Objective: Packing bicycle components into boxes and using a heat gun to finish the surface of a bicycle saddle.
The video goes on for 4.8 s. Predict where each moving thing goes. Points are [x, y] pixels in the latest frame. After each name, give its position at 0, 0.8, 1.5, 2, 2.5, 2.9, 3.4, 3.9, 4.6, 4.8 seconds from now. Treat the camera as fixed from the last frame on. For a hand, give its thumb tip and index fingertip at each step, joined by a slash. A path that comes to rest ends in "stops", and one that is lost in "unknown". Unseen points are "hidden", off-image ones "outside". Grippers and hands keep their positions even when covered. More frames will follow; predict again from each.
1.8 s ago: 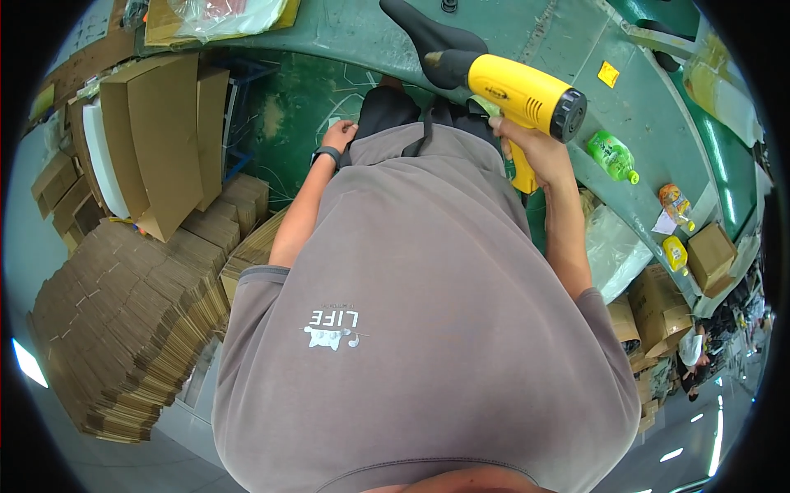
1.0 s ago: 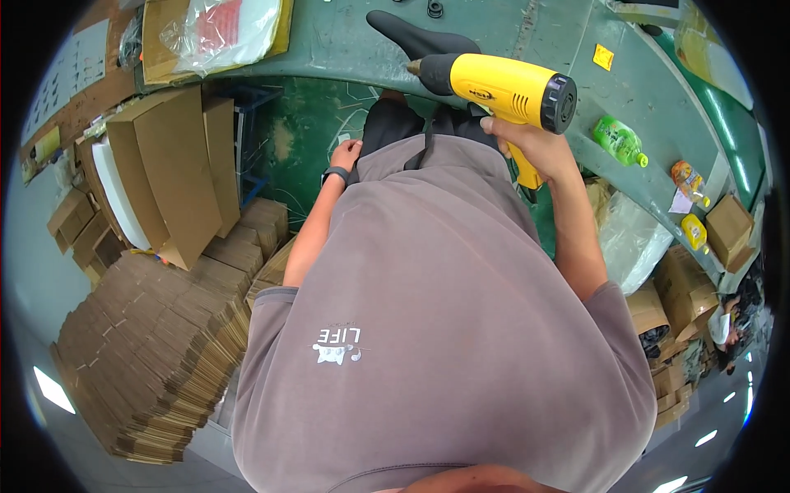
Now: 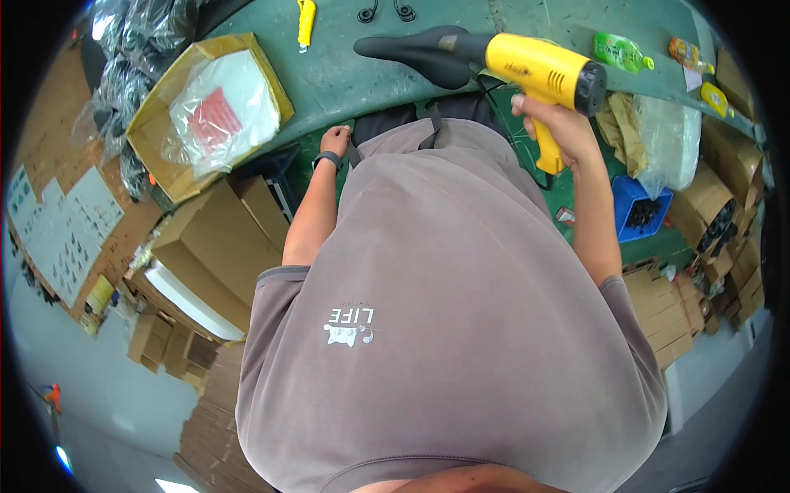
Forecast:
yellow heat gun: [533, 69] [531, 104] [560, 92] [570, 119] [587, 105] [573, 103] [546, 122] [531, 130] [523, 134] [520, 131]
black bicycle saddle: [422, 53] [422, 53] [422, 53] [434, 52] [429, 46] [427, 45] [438, 44] stops
left hand: [348, 123]/[349, 128] [322, 105]/[322, 109] [349, 100]/[347, 101] [369, 37]/[365, 37] [366, 53]/[366, 54] [363, 67]/[361, 63] [406, 101]/[399, 92] [421, 112]/[419, 104] [414, 113]/[422, 106] [408, 114]/[416, 104]
right hand: [516, 105]/[515, 98] [511, 132]/[512, 129] [539, 120]/[539, 119] [555, 144]/[556, 142] [563, 124]/[563, 122] [555, 128]/[555, 126] [534, 151]/[538, 145] [515, 160]/[522, 150] [498, 169]/[507, 157] [490, 162]/[501, 151]

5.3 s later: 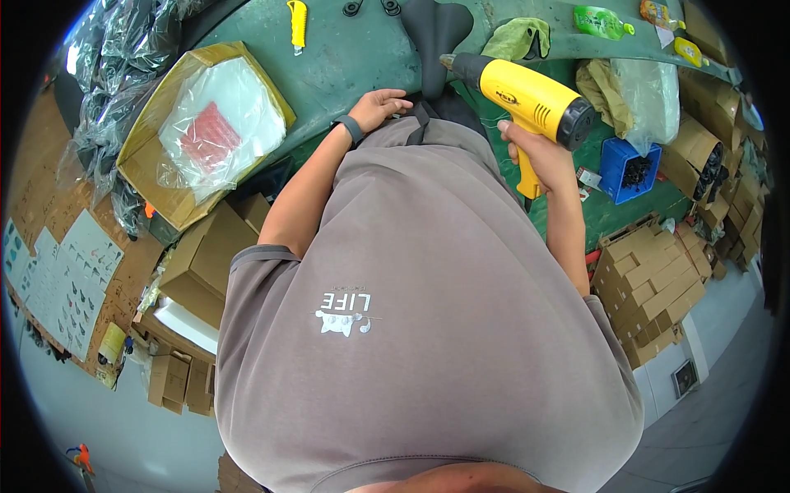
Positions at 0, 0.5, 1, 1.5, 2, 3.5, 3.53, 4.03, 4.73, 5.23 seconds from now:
yellow heat gun: [527, 97] [527, 98] [551, 98] [579, 73] [549, 23] [563, 44] [563, 39] [538, 54] [555, 32] [539, 59]
black bicycle saddle: [434, 35] [434, 35] [434, 35] [431, 34] [421, 39] stops
left hand: [399, 102]/[404, 93] [399, 104]/[404, 94] [419, 97]/[419, 83] [439, 86]/[420, 68] [394, 81]/[369, 74] [375, 70]/[366, 58] [376, 70]/[366, 57] [377, 70]/[365, 59] [372, 55]/[371, 56] [369, 58]/[371, 60]
right hand: [502, 123]/[509, 115] [498, 124]/[508, 124] [527, 127]/[531, 119] [558, 95]/[559, 92] [530, 48]/[529, 45] [548, 75]/[554, 69] [547, 68]/[553, 61] [529, 90]/[530, 87] [542, 63]/[547, 53] [535, 94]/[536, 79]

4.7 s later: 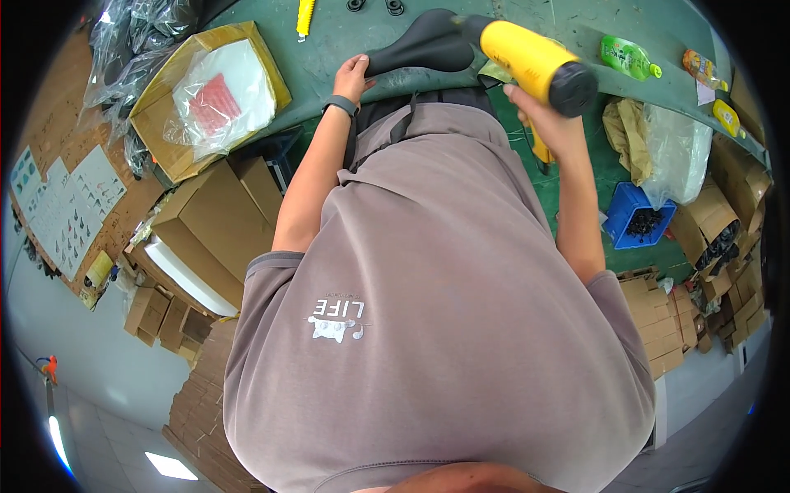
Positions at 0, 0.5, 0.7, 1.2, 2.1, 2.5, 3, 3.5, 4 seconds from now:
yellow heat gun: [525, 58] [495, 87] [528, 86] [535, 66] [586, 3] [585, 10] [533, 10] stops
black bicycle saddle: [426, 46] [421, 44] [423, 45] [422, 43] [402, 61] [353, 91] [263, 163] [186, 217] [115, 266]
left hand: [365, 55]/[367, 55] [362, 57]/[367, 58] [361, 57]/[367, 60] [376, 61]/[370, 64] [397, 111]/[378, 101] [369, 140]/[352, 134] [291, 206]/[271, 191] [224, 249]/[215, 234] [149, 281]/[143, 263]
right hand: [514, 90]/[527, 80] [495, 123]/[504, 107] [511, 122]/[516, 109] [512, 101]/[515, 95] [585, 2]/[571, 6] [575, 13]/[582, 28] [358, 78]/[380, 58] outside [351, 18]/[383, 16]

